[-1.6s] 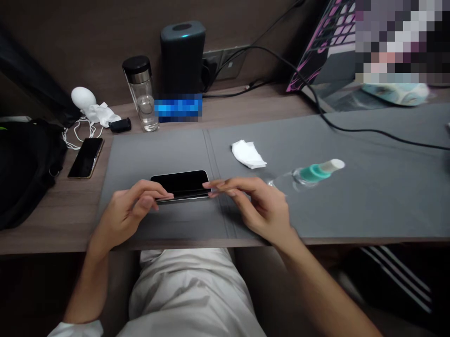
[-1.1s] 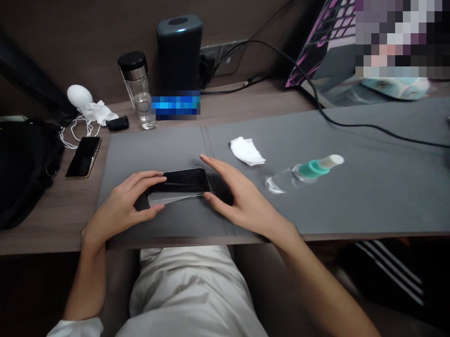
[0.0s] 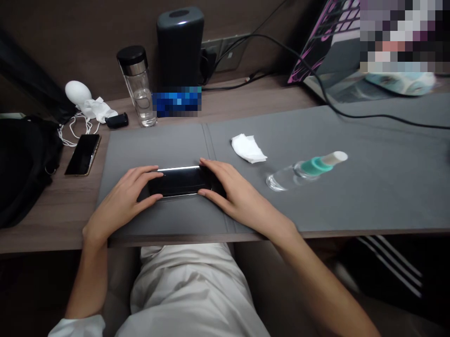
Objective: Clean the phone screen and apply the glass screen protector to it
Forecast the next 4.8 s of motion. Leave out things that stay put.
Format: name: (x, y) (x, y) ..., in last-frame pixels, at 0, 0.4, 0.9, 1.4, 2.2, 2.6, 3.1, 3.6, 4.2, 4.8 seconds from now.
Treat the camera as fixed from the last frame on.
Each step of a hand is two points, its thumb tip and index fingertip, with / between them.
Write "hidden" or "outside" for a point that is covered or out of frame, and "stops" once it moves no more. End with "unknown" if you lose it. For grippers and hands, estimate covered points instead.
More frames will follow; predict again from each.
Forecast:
folded white cleaning wipe: (248, 148) (248, 148) (248, 148) (248, 148) (248, 148) (234, 145) (220, 151) (198, 172) (195, 170) (199, 173)
left hand: (162, 196)/(164, 177) (162, 197)/(163, 175) (162, 197)/(162, 172) (162, 198)/(162, 174) (161, 198)/(163, 179) (160, 198)/(161, 178) (160, 197)/(158, 167) (161, 197)/(159, 171) (161, 197)/(165, 177) (161, 197)/(165, 177)
right hand: (201, 190)/(196, 160) (201, 191)/(196, 161) (201, 191)/(195, 162) (200, 192)/(193, 164) (198, 191)/(194, 162) (239, 160)/(235, 144) (228, 157)/(215, 148) (212, 190)/(200, 165) (197, 196)/(187, 170) (217, 188)/(201, 179)

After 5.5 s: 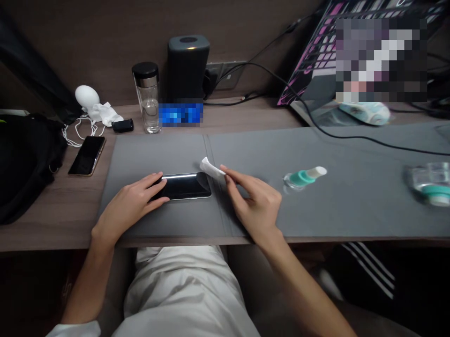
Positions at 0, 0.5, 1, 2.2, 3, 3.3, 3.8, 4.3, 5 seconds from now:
folded white cleaning wipe: (212, 169) (214, 171) (230, 193) (222, 214) (230, 161) (209, 185) (199, 184) (201, 194) (196, 187)
left hand: (166, 198)/(169, 183) (168, 200)/(168, 182) (168, 201)/(167, 182) (169, 198)/(168, 182) (199, 199)/(193, 175) (192, 208)/(190, 170) (170, 203)/(172, 185) (172, 205)/(172, 185) (172, 207)/(172, 187)
right hand: (229, 178)/(220, 171) (229, 179)/(221, 171) (248, 187)/(241, 186) (223, 193)/(205, 180) (235, 178)/(224, 162) (216, 198)/(199, 191) (203, 206)/(192, 184) (211, 217)/(195, 195) (204, 203)/(193, 190)

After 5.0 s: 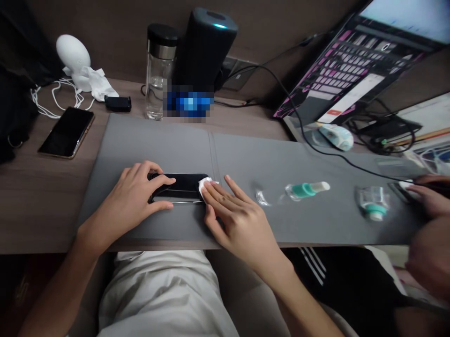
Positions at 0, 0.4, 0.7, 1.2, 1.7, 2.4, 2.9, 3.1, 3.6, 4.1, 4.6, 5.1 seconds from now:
black smartphone with silver edge: (180, 187) (180, 188) (174, 188) (171, 189) (185, 188) (187, 187) (183, 190) (183, 192) (179, 191) (181, 190) (183, 187) (186, 186)
folded white cleaning wipe: (206, 186) (202, 190) (192, 172) (185, 173) (172, 180) (156, 174) (162, 175) (170, 188) (188, 187) (206, 186) (208, 181) (240, 182)
left hand: (171, 205)/(173, 183) (172, 205)/(174, 181) (171, 205)/(173, 181) (170, 213)/(165, 179) (155, 198)/(164, 165) (148, 202)/(161, 163) (158, 205)/(164, 167) (163, 206)/(165, 168) (163, 205)/(165, 170) (162, 204)/(166, 169) (163, 204)/(168, 166) (161, 198)/(176, 171)
right hand: (209, 205)/(197, 189) (203, 213)/(194, 193) (192, 189)/(184, 175) (181, 191)/(179, 177) (166, 204)/(160, 183) (150, 202)/(147, 179) (161, 199)/(151, 178) (172, 218)/(161, 187) (191, 213)/(182, 184) (205, 209)/(198, 182) (216, 199)/(199, 183) (257, 183)/(242, 168)

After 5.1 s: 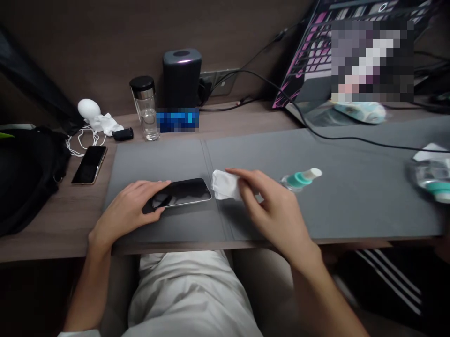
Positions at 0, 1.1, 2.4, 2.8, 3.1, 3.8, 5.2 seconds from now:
black smartphone with silver edge: (181, 194) (184, 197) (181, 202) (182, 202) (180, 202) (174, 203) (183, 201)
left hand: (162, 207)/(170, 182) (159, 200)/(161, 198) (173, 219)/(175, 187) (173, 219)/(177, 191) (174, 219)/(174, 186) (168, 215)/(163, 172) (160, 216)/(168, 201)
right hand: (241, 183)/(226, 172) (208, 197)/(205, 193) (195, 202)/(185, 188) (195, 209)/(191, 199) (185, 226)/(181, 202) (156, 230)/(154, 206) (198, 211)/(192, 191)

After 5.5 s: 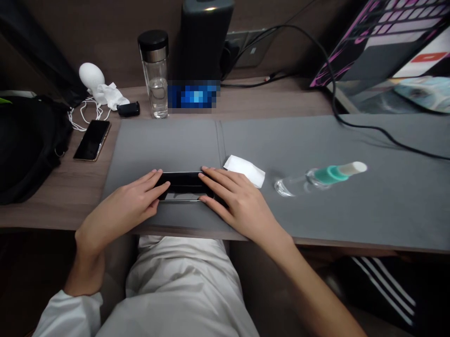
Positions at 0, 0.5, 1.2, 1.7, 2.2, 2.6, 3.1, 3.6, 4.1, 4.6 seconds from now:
left hand: (152, 198)/(170, 184) (153, 201)/(172, 186) (154, 200)/(171, 187) (155, 201)/(170, 186) (154, 201)/(170, 187) (155, 201)/(169, 187) (151, 197)/(170, 185) (155, 198)/(169, 185) (163, 201)/(169, 184) (164, 200)/(174, 169)
right hand: (202, 197)/(196, 176) (203, 197)/(195, 175) (202, 197)/(199, 176) (202, 197)/(198, 176) (201, 199)/(199, 176) (201, 200)/(199, 177) (201, 199)/(196, 176) (202, 199)/(196, 176) (202, 199)/(197, 176) (201, 200)/(212, 158)

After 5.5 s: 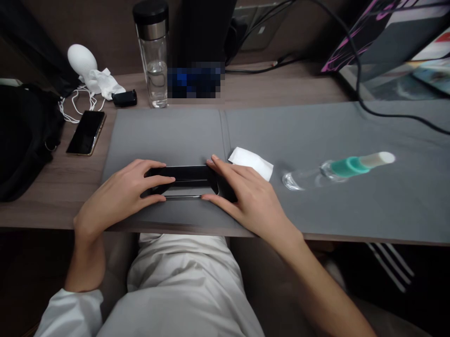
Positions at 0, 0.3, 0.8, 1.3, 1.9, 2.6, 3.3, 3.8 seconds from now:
left hand: (164, 196)/(174, 181) (164, 196)/(174, 181) (165, 196)/(174, 182) (166, 198)/(174, 172) (166, 198)/(173, 171) (165, 196)/(174, 169) stops
right hand: (204, 195)/(211, 155) (203, 195)/(207, 164) (211, 188)/(209, 178) (215, 186)/(207, 181) stops

